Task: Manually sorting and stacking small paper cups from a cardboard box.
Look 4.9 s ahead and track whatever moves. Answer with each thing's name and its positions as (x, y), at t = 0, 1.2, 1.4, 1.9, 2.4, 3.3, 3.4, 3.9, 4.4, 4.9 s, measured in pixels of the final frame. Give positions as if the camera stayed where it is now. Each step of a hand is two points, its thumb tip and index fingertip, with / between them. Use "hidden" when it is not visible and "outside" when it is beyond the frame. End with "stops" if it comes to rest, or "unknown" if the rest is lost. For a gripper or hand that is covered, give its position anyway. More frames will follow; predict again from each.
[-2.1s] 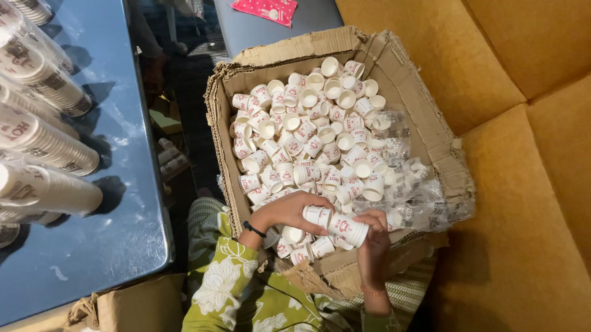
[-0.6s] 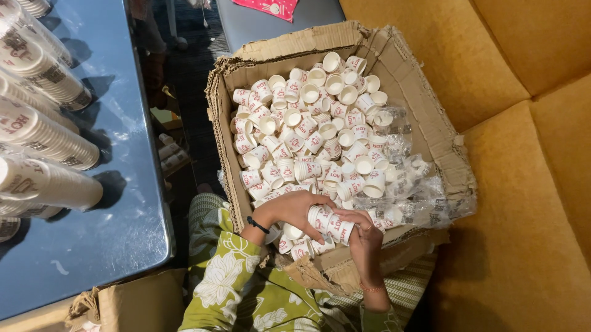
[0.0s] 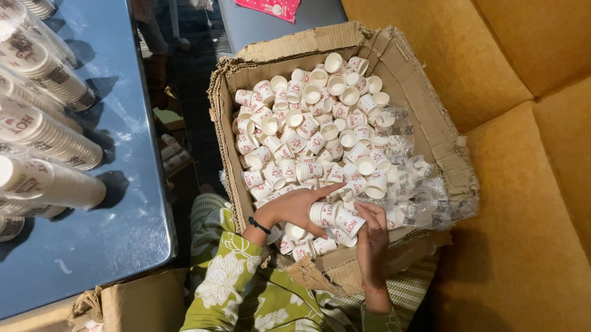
stack of white paper cups: (322, 214) (312, 183) (306, 176) (304, 172) (306, 171) (311, 177) (310, 178) (310, 179) (312, 179) (314, 175)
few nested white paper cups: hidden (371, 169) (341, 162) (338, 163) (335, 166) (330, 164) (328, 165) (327, 168) (326, 175) hidden
left hand: (323, 238)/(345, 182) (312, 201)/(309, 160) (297, 188)/(298, 157) (293, 185)/(294, 155) (297, 186)/(298, 156) (303, 192)/(306, 164) (302, 191)/(306, 164) (303, 193)/(309, 166) stops
right hand: (363, 223)/(354, 204) (383, 164)/(382, 162) (354, 151)/(348, 145) (349, 158)/(344, 152) (348, 159)/(341, 150) (340, 156)/(337, 145) (335, 158)/(332, 148) (333, 159)/(329, 149) (323, 169)/(321, 161) outside

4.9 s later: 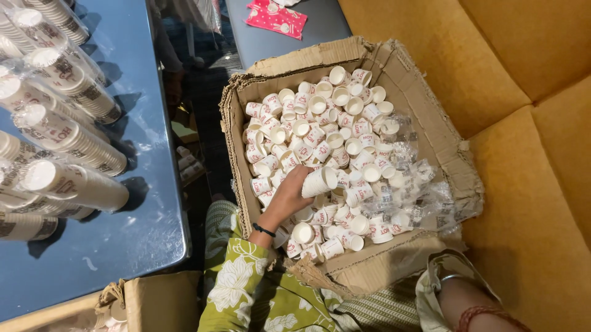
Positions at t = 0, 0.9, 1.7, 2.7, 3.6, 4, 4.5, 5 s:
stack of white paper cups: (319, 182) (320, 181) (322, 180) (318, 177) (307, 172) (310, 172) (311, 172) (314, 173)
few nested white paper cups: hidden hidden hidden (342, 160) (342, 166) (345, 168) (350, 165) (354, 167)
left hand: (313, 198)/(313, 174) (312, 198)/(313, 173) (314, 196)/(316, 170) (304, 190)/(313, 164) (298, 181)/(304, 159) stops
right hand: outside (430, 322)/(401, 299) (355, 155)/(355, 153) (347, 155)/(345, 151) (357, 160)/(353, 152) (357, 159)/(353, 156) (361, 156)/(359, 152) (365, 157)/(361, 152)

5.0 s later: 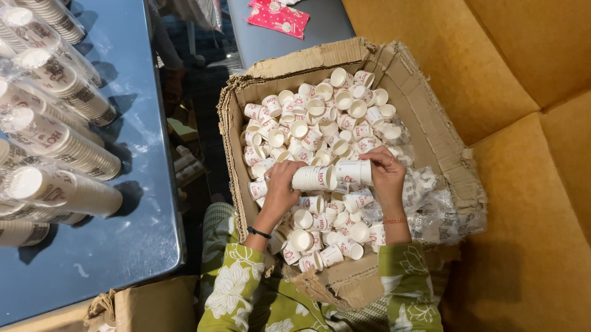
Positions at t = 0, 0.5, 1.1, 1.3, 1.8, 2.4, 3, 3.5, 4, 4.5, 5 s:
stack of white paper cups: (313, 178) (313, 177) (313, 175) (312, 176) (308, 176) (310, 177) (359, 230) (438, 251) (437, 246) (408, 233) (365, 233)
few nested white paper cups: hidden hidden (314, 204) (317, 198) (340, 177) (367, 156) hidden hidden hidden hidden hidden
clear plastic sleeve: hidden hidden hidden hidden hidden hidden (403, 193) (424, 193) (388, 179) (314, 184) (316, 182)
left hand: (296, 188)/(304, 166) (295, 187)/(303, 165) (297, 186)/(303, 163) (295, 187)/(301, 165) (291, 187)/(299, 164) (293, 187)/(298, 166) (344, 239)/(359, 188) (437, 183)/(421, 182) (385, 165)/(387, 158) (324, 185)/(315, 183) (329, 200)/(329, 198)
right hand: (365, 162)/(362, 157) (368, 159)/(363, 152) (327, 188)/(320, 178) (319, 189)/(317, 174) (355, 171)/(341, 164) (371, 159)/(368, 147) (372, 229)/(359, 203) (450, 271)/(431, 236) (452, 267)/(432, 228) (422, 251)/(409, 230) (382, 244)/(366, 218)

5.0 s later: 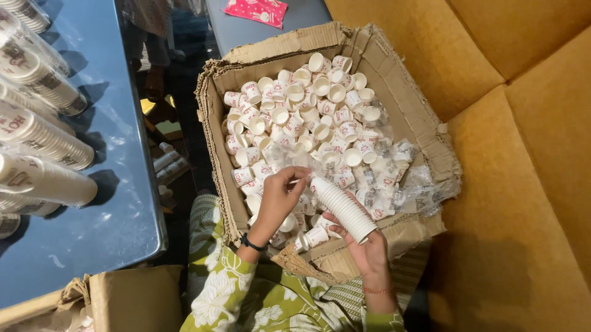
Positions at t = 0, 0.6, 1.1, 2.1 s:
stack of white paper cups: (344, 209) (338, 221) (340, 212) (325, 198)
clear plastic sleeve: (294, 162) (303, 166) (317, 168) (327, 200)
left hand: (306, 178)/(306, 176) (302, 190)/(304, 186) (326, 211)/(324, 206) (342, 239)/(337, 238)
right hand: (359, 217)/(344, 195) (367, 239)/(337, 201) (346, 223)/(350, 206) (340, 214)/(344, 203)

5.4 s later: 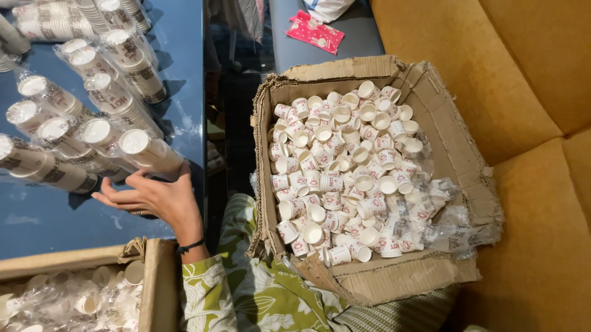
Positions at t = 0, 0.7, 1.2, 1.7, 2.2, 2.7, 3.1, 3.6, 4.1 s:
cluster of plastic-wrapped cup stacks: (109, 124) (89, 101) (80, 58) (81, 35) (105, 38) stops
short stack of white paper cups: hidden hidden hidden hidden hidden (331, 167) (341, 181) (341, 182) (338, 186)
left hand: (182, 170)/(146, 176) (175, 118)/(76, 142) (161, 81)/(69, 93) (140, 60)/(51, 67) (183, 69)/(112, 74) (332, 160)/(331, 153) (325, 195)/(333, 163) (327, 200)/(333, 176) (325, 202)/(338, 175)

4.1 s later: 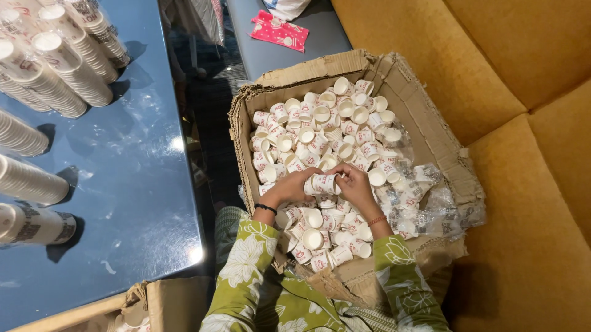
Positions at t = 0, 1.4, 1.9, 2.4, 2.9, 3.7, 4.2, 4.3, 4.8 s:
short stack of white paper cups: (322, 184) (318, 185) (300, 182) (313, 190) (297, 172) (310, 190) (310, 187) (312, 187) (306, 173)
white paper cup with red print: hidden hidden hidden hidden (300, 210) (327, 182) (332, 180) (325, 183) hidden
left hand: (312, 202)/(321, 174) (317, 201)/(321, 169) (307, 196)/(303, 171) (310, 205)/(316, 166) (300, 182)/(294, 160) (310, 205)/(315, 177) (315, 201)/(316, 175) (315, 201)/(316, 173) (316, 184)/(310, 159)
right hand: (337, 177)/(331, 173) (327, 181)/(321, 169) (312, 218)/(308, 215) (320, 186)/(316, 181) (294, 216)/(298, 208) (334, 172)/(332, 170) (339, 170)/(337, 167) (331, 175)/(330, 171) (306, 210)/(312, 198)

